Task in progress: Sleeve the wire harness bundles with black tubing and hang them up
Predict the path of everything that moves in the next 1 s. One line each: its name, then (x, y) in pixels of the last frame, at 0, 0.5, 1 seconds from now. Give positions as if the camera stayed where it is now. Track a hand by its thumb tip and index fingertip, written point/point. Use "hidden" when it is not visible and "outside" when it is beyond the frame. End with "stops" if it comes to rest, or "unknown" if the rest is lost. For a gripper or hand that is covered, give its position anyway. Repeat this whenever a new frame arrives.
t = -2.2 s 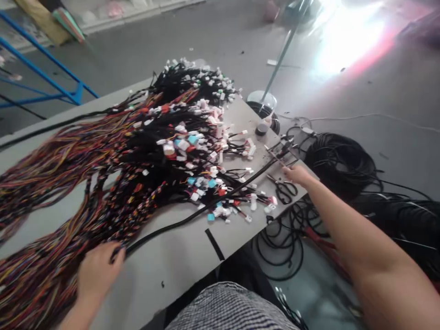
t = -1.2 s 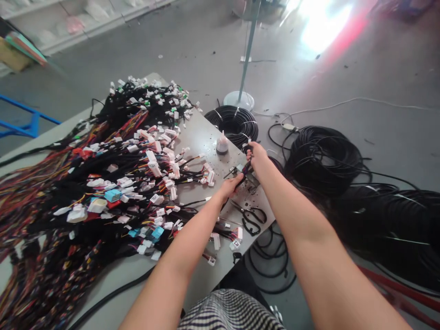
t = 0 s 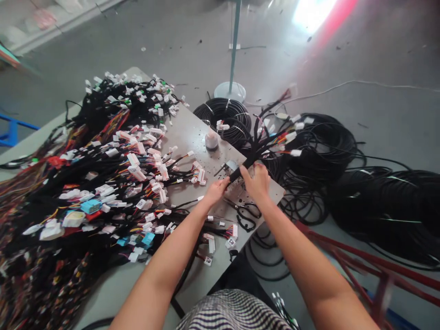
black-sleeved wire harness: (232, 177) (225, 183) (218, 189)
black-handled scissors: (244, 213) (251, 220) (240, 201)
right hand: (244, 168)/(249, 166) (253, 222)/(259, 215) (234, 196)/(233, 211)

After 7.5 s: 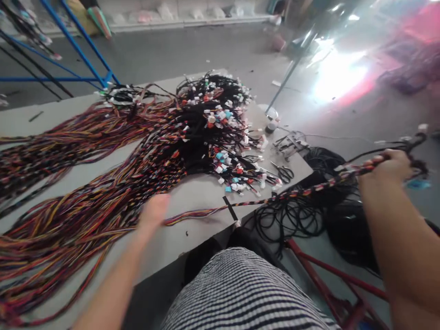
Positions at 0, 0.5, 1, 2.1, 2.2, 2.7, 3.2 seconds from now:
thin metal rod: hidden hidden hidden (296, 161) (297, 160) (294, 159) (281, 145)

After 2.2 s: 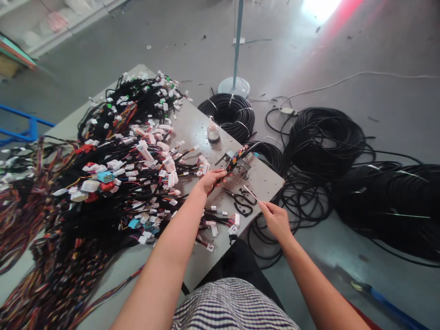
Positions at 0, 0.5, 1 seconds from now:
thin metal rod: (251, 194) (246, 195) (226, 175)
left hand: (228, 173)/(230, 172) (228, 173)/(230, 172) (224, 164)/(227, 174)
right hand: (259, 204)/(256, 206) (250, 197)/(247, 200) (233, 171)/(233, 176)

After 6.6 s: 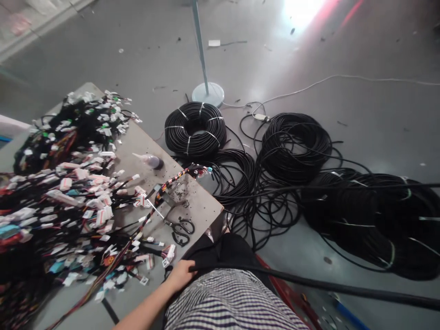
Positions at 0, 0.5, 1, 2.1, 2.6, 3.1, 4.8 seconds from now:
multicolored wire harness with blue connector: (146, 220) (146, 220) (146, 220) (172, 204) (172, 205) (168, 213) outside
length of black tubing: (302, 280) (276, 255) (204, 285) (210, 182) (193, 182) (192, 181) outside
left hand: (202, 274)/(197, 277) (259, 265)/(259, 259) (149, 311)/(156, 305) (155, 211)/(160, 217) (154, 214)/(164, 208) (150, 216)/(161, 213) outside

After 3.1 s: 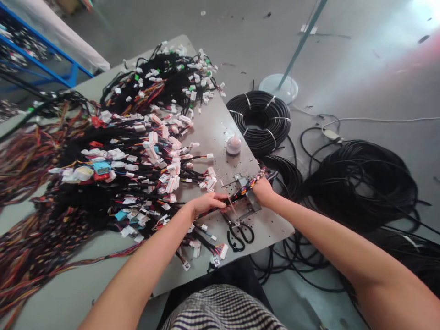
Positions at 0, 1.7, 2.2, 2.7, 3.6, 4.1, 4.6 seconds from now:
multicolored wire harness with blue connector: (225, 200) outside hidden hidden (218, 199) (228, 195) (239, 192)
length of black tubing: (269, 179) outside hidden hidden (74, 284) (84, 277) (88, 277)
thin metal rod: (232, 206) (232, 206) (232, 206) (232, 206) (251, 247) (225, 215) (214, 220)
left hand: (231, 203)/(236, 202) outside unknown
right hand: (255, 191)/(254, 192) (102, 306)/(111, 321) (179, 239)/(175, 242) (253, 218)/(247, 226) (253, 257)/(260, 272) (232, 224)/(234, 230) (278, 160)/(277, 171)

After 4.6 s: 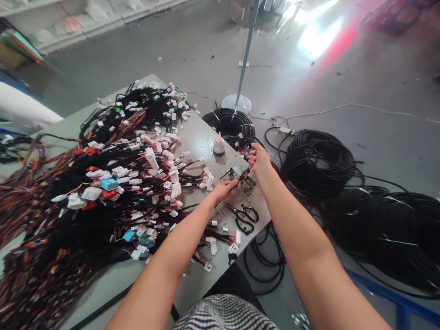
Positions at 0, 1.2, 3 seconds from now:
multicolored wire harness with blue connector: (235, 183) (236, 181) (224, 190)
length of black tubing: (113, 301) (175, 301) (180, 280)
black-handled scissors: (243, 216) (243, 216) (250, 229)
left hand: (239, 178)/(237, 189) (236, 180)/(233, 193) (225, 180)/(225, 196)
right hand: (256, 143)/(258, 152) (247, 141)/(250, 153) (247, 234)/(255, 234)

